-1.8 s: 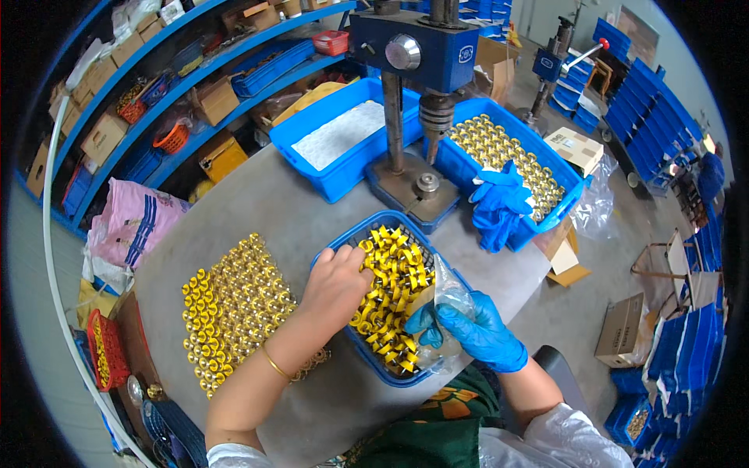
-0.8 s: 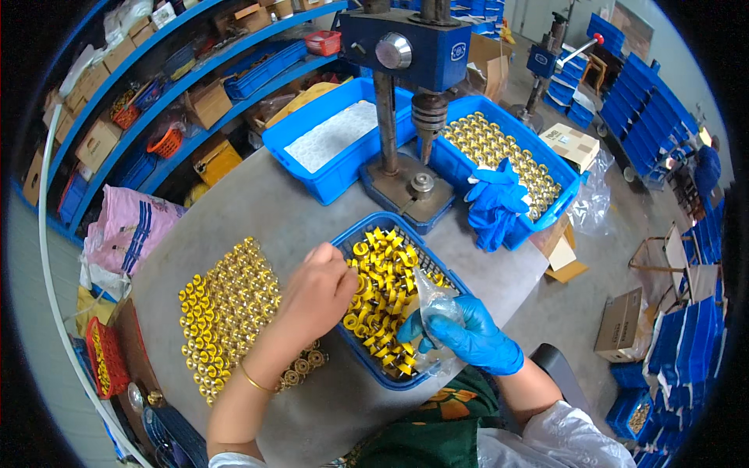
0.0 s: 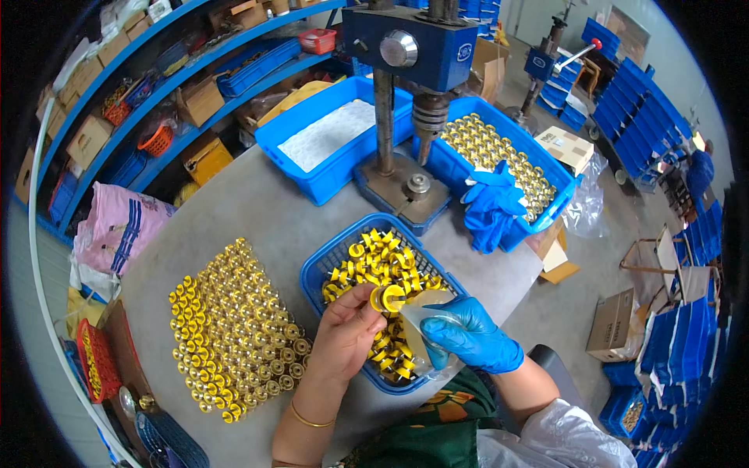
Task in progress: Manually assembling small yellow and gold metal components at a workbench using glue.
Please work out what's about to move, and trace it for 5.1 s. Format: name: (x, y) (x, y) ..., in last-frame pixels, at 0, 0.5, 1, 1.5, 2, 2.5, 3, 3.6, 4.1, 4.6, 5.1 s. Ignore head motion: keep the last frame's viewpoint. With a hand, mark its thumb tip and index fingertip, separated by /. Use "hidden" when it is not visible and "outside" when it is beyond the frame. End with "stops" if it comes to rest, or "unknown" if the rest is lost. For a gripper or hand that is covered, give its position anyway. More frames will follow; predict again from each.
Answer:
clear plastic glue piping bag: (426, 328) (428, 328) (429, 325) (445, 315) (435, 319) (431, 326) (431, 326) (426, 329) (428, 332) (430, 331) (433, 327)
yellow spool-shaped component with metal shaft: (387, 298) (386, 299) (380, 299) (424, 301) (388, 289) (396, 304) (397, 305) (385, 310) hidden hidden hidden
left hand: (373, 304)/(379, 286) (370, 298)/(378, 291) (365, 301)/(371, 292) (407, 325)/(391, 304) (382, 305)/(374, 295) (384, 314)/(381, 301) (378, 306)/(386, 300) (363, 312)/(367, 304) (197, 330)/(194, 331) (207, 330)/(200, 323) (349, 284)/(343, 276)
right hand: (427, 331)/(419, 342) (426, 330)/(420, 343) (444, 326)/(433, 338) (427, 315)/(415, 288) (449, 304)/(425, 304) (438, 318)/(449, 353) (435, 318)/(449, 355) (450, 328)/(432, 344) (468, 304)/(451, 336) (460, 308)/(452, 337) (457, 311)/(452, 343)

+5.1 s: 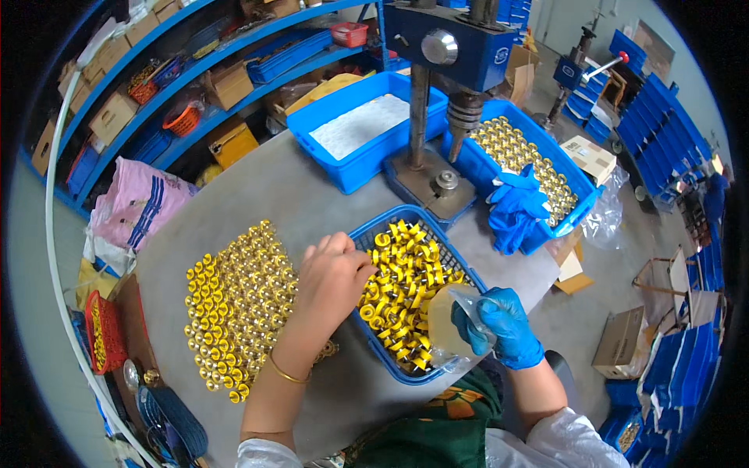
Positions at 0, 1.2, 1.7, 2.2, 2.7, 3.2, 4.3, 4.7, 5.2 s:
clear plastic glue piping bag: (454, 318) (452, 315) (452, 316) (451, 317) (454, 307) (467, 307) (451, 316) (453, 316) (458, 321)
yellow spool-shaped component with metal shaft: hidden (409, 283) (420, 294) (415, 295) (418, 302) (444, 291) (423, 289) (422, 295) (321, 301)
left hand: (372, 273)/(366, 264) (398, 296)/(396, 286) (405, 302)/(406, 290) (395, 295)/(406, 280) (415, 306)/(412, 291) (431, 312)/(420, 298) (404, 293)/(409, 289) (406, 295)/(413, 293) (306, 307)/(303, 301)
right hand: (479, 304)/(470, 336) (460, 308)/(458, 344) (457, 311)/(459, 342) (456, 310)/(459, 342) (436, 319)/(430, 286) (448, 302)/(441, 272) (461, 300)/(457, 330) (462, 300)/(459, 332) (505, 291)/(492, 322)

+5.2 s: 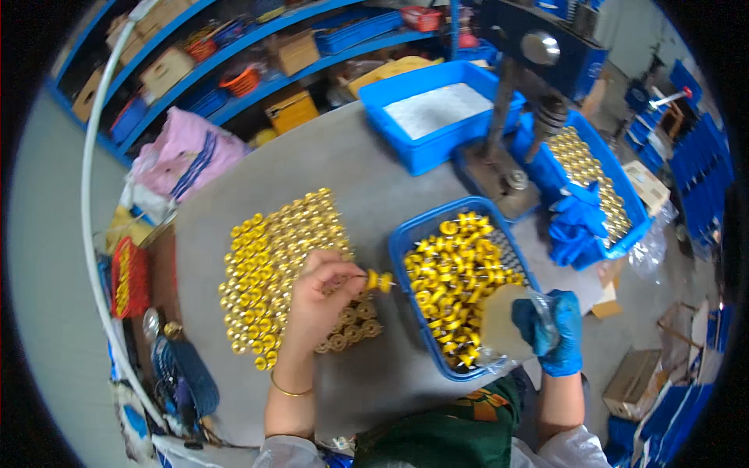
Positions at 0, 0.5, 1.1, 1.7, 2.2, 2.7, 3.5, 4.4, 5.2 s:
clear plastic glue piping bag: (513, 323) (506, 322) (507, 322) (508, 321) (512, 318) (512, 317) (510, 319) (524, 313) (512, 318)
yellow spool-shaped component with metal shaft: (378, 281) (246, 297) hidden hidden hidden hidden hidden hidden hidden
yellow spool-shaped component with metal shaft: hidden hidden hidden hidden hidden (482, 289) (478, 293) (508, 293) (482, 290)
left hand: (361, 284)/(360, 278) (254, 288)/(249, 288) (264, 293)/(256, 285) (463, 247)/(458, 242) (448, 258)/(434, 268) (470, 294)/(477, 282) (462, 290)/(473, 287) (482, 313)/(478, 296) (467, 294)/(469, 282)
right hand: (563, 301)/(543, 330) (559, 293)/(542, 335) (554, 296)/(539, 330) (536, 309)/(524, 339) (533, 301)/(515, 334) (517, 314)/(513, 343) (516, 318)/(506, 337) (513, 306)/(506, 267) (522, 307)/(507, 333)

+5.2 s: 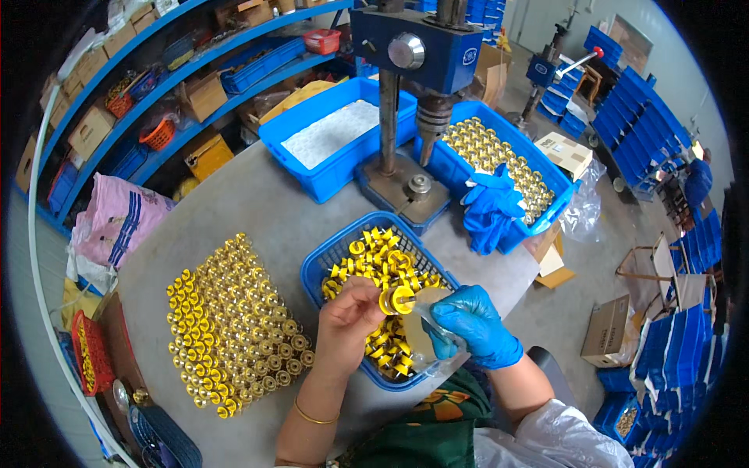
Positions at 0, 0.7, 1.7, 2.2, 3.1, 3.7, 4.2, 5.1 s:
yellow spool-shaped component with metal shaft: (397, 301) (395, 303) (197, 369) hidden hidden hidden hidden hidden
left hand: (383, 307)/(381, 296) (375, 303)/(387, 294) (207, 359)/(201, 358) (210, 353)/(205, 352) (262, 329)/(252, 317) (371, 245)/(364, 238) (365, 244)/(362, 239) (375, 298)/(381, 284)
right hand: (436, 310)/(430, 336) (436, 312)/(436, 338) (472, 287)/(466, 324) (471, 285)/(469, 326) (450, 356)/(436, 316) (448, 314)/(424, 297) (450, 306)/(424, 310) (433, 313)/(434, 341)

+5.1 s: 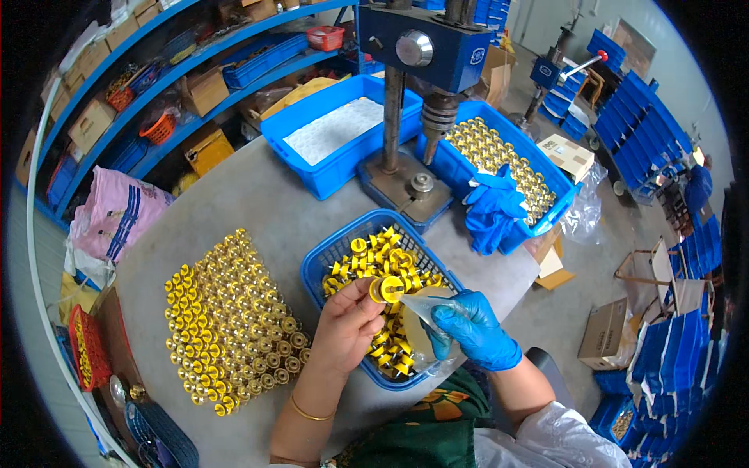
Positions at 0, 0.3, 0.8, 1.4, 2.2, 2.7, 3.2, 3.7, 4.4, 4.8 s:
clear plastic glue piping bag: (428, 319) (426, 319) (425, 319) (435, 314) (442, 309) (428, 321) stops
yellow spool-shaped component with metal shaft: (387, 289) (386, 290) (383, 291) (387, 301) (415, 297) (393, 297) (392, 297) (393, 303) (201, 380) hidden
left hand: (376, 297)/(381, 282) (370, 295)/(378, 282) (366, 289)/(375, 289) (371, 297)/(373, 289) (394, 315)/(387, 305) (380, 306)/(375, 296) (372, 301)/(380, 294) (373, 304)/(383, 297) (211, 368)/(205, 366) (221, 368)/(213, 362)
right hand: (435, 313)/(435, 341) (432, 307)/(438, 341) (431, 307)/(438, 341) (438, 302)/(426, 304) (423, 308)/(413, 278) (437, 310)/(442, 346) (434, 312)/(431, 341) (443, 312)/(433, 340) (469, 292)/(464, 330) (473, 298)/(461, 324)

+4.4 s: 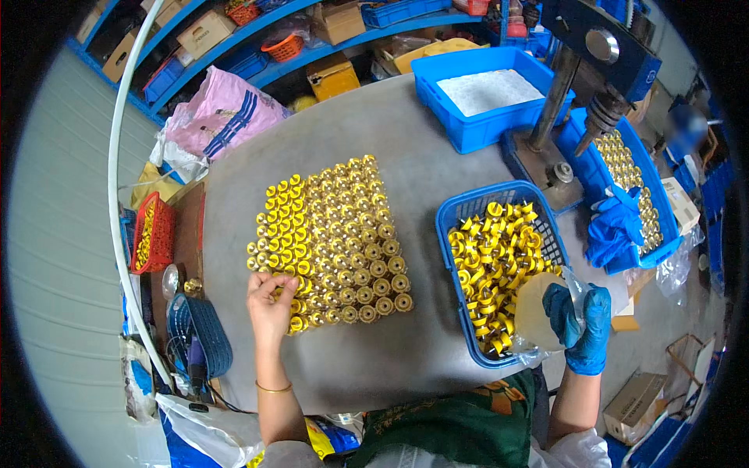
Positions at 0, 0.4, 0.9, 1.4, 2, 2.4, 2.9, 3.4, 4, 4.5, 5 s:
clear plastic glue piping bag: (545, 311) (549, 311) (551, 310) (556, 309) (560, 304) (551, 308) (550, 309) (552, 309) (553, 301) (566, 306) (555, 308)
yellow spool-shaped component with metal shaft: hidden hidden hidden hidden hidden (519, 276) (518, 278) (515, 280) (526, 290) (550, 285) (521, 274)
left hand: (295, 283)/(289, 279) (305, 286)/(299, 277) (510, 242)/(515, 232) (525, 235)/(523, 231) (507, 235)/(489, 238) (507, 281)/(516, 270) (501, 277)/(512, 264) (498, 276)/(511, 264) (518, 291)/(518, 277) (527, 303)/(523, 287) (506, 282)/(508, 269)
right hand: (596, 293)/(571, 329) (598, 300)/(572, 322) (578, 307)/(566, 338) (574, 304)/(559, 328) (570, 304)/(543, 324) (557, 316)/(539, 332) (553, 313)/(533, 316) (556, 312)/(536, 320) (538, 308)/(537, 274) (555, 297)/(549, 264) (572, 306)/(546, 326)

